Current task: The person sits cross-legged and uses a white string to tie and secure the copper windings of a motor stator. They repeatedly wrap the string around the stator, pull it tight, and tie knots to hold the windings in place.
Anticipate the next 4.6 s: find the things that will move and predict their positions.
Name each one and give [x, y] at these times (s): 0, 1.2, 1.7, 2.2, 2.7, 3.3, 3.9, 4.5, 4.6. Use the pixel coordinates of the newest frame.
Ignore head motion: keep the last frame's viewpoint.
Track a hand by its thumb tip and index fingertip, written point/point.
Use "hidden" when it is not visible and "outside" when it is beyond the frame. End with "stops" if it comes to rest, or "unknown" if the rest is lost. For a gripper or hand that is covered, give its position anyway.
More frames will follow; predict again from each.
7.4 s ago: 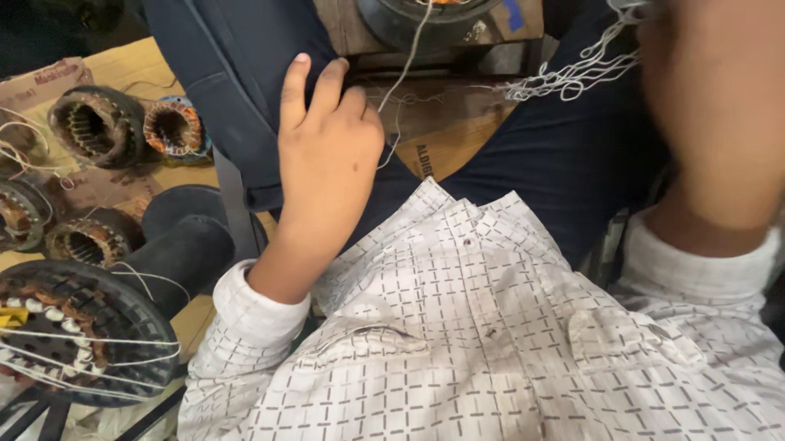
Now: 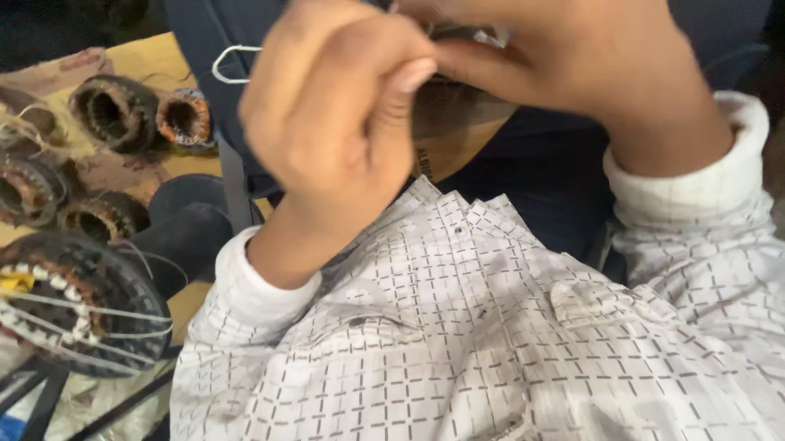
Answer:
white string: [223, 61] [426, 98] [463, 100] [464, 122] [450, 102] [449, 111] [452, 118] [480, 78] [479, 84]
left hand: [428, 64]/[404, 58] [406, 76]/[433, 97] [443, 237]/[432, 231] [446, 291]/[423, 283] [440, 187]/[426, 193] [419, 295]/[412, 293] [441, 285]/[407, 279] [441, 252]/[428, 258] [422, 118]/[439, 104]
right hand: [449, 32]/[464, 19] [425, 209]/[427, 214] [473, 110]/[447, 126] [460, 115]/[421, 95] [404, 145]/[381, 137] [444, 102]/[419, 62] [451, 128]/[421, 111] [526, 72]/[471, 89] [459, 167]/[458, 181]

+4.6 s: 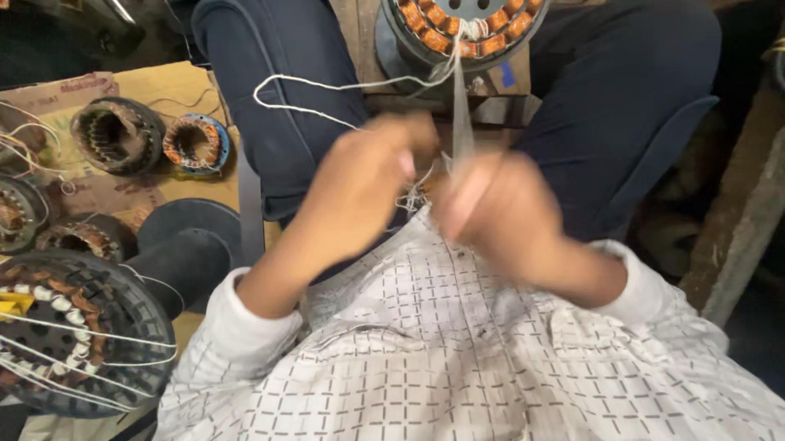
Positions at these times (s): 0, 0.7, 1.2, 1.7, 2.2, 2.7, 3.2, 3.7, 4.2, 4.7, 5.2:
white string: [461, 129] [460, 161] [466, 170] [477, 119] [441, 155] [435, 143] [442, 155] [574, 125] [528, 76] stops
left hand: [419, 154]/[432, 143] [480, 329]/[454, 315] [468, 316]/[450, 304] [460, 259]/[453, 248] [429, 217]/[436, 213] [420, 189]/[435, 167] [430, 196]/[424, 146] [387, 174]/[394, 158] [405, 190]/[401, 153] [409, 171]/[402, 149] [412, 52]/[410, 38]
right hand: [444, 199]/[443, 212] [446, 163]/[407, 161] [466, 181]/[425, 169] [489, 196]/[476, 237] [440, 290]/[446, 293] [451, 218]/[444, 239] [490, 238]/[492, 261] [495, 164]/[496, 155] [417, 154]/[424, 154] [420, 177]/[426, 180] outside

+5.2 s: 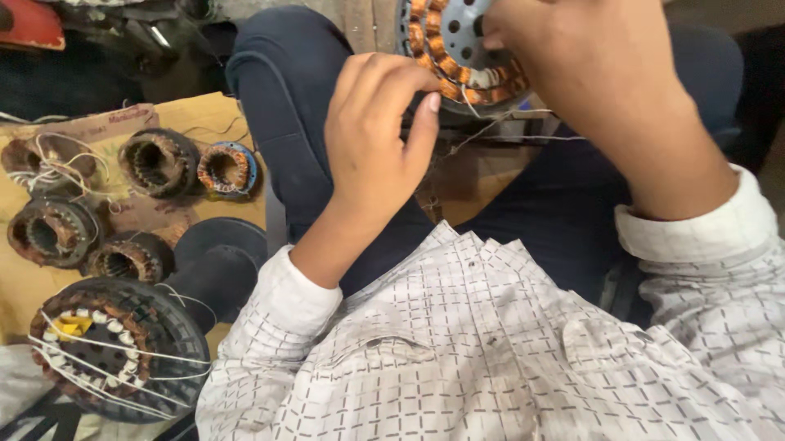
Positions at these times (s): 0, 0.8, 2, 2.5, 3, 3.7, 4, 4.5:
white string: [503, 120] [503, 120] [503, 120] [503, 120] [503, 120] [492, 115] [459, 153] [446, 157]
left hand: [431, 96]/[429, 87] [425, 114]/[431, 98] [441, 119]/[437, 94] [441, 120]/[438, 96] [451, 122]/[439, 98] [445, 124]/[435, 129] [463, 254]/[437, 233] [395, 255]/[395, 276]
right hand: [514, 40]/[509, 38] [455, 72]/[464, 64] [522, 81]/[509, 75] [506, 68]/[494, 64] [476, 78]/[475, 75] [472, 75]/[465, 60] [443, 251]/[443, 234] [426, 268]/[419, 224]

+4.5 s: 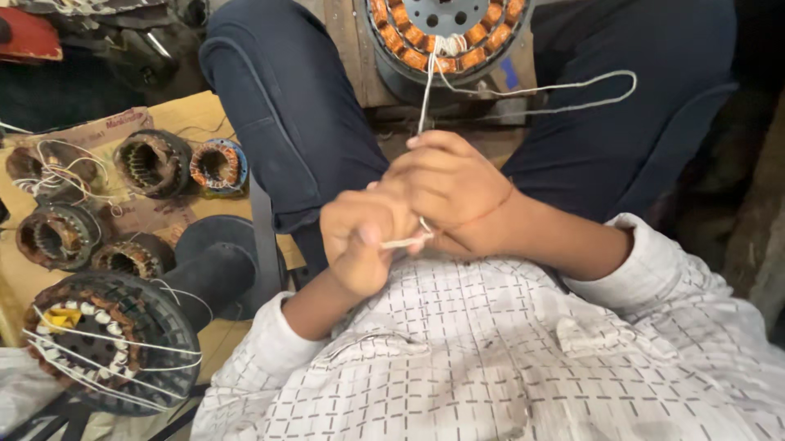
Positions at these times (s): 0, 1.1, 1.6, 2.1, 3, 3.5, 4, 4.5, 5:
white string: [423, 120] [420, 139] [434, 140] [442, 144] [444, 126] [389, 100] [404, 87] [460, 77] [472, 83]
left hand: [376, 230]/[384, 258] [395, 173]/[421, 158] [423, 170]/[437, 167] [401, 167]/[440, 174] [421, 197]/[439, 189] [352, 148]/[366, 179] [391, 145]/[396, 166] [338, 149]/[338, 182] [314, 142]/[309, 181]
right hand: [415, 248]/[406, 202] [418, 250]/[421, 255] [421, 226]/[419, 242] [445, 251]/[444, 262] [438, 191]/[437, 211] [432, 138]/[448, 113] [458, 34]/[475, 35] [558, 59]/[550, 86] [529, 101]/[531, 80]

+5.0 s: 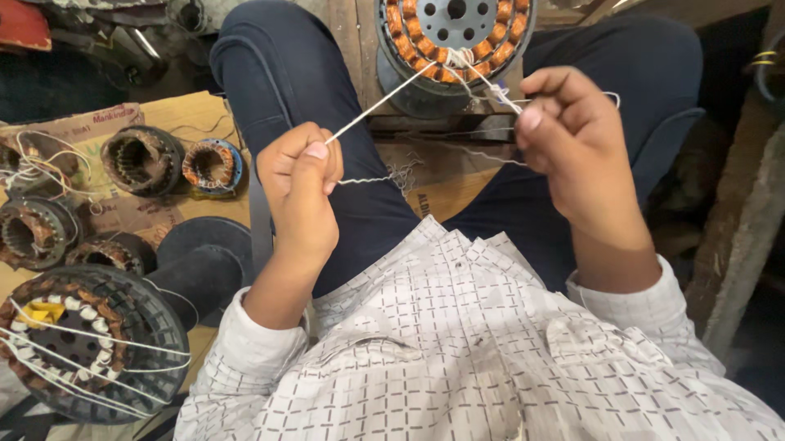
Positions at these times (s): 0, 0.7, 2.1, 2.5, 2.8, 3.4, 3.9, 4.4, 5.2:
white string: [478, 96] [514, 128] [534, 160] [523, 148] [506, 163] [496, 165] [489, 161] [487, 147] [487, 149]
left hand: [323, 144]/[315, 182] [315, 142]/[306, 179] [536, 160]/[534, 147] [497, 138]/[500, 145] [497, 150]/[501, 158] [489, 153]/[488, 165] [485, 152]/[483, 162] [482, 153]/[478, 151] [486, 160]/[480, 149]
right hand: [527, 116]/[528, 97] [588, 208]/[589, 209] [530, 170]/[546, 156] [549, 177]/[545, 189] [528, 175]/[530, 167] [505, 162]/[513, 166] [494, 161]/[504, 158] [492, 154]/[495, 153] [491, 157]/[487, 164]

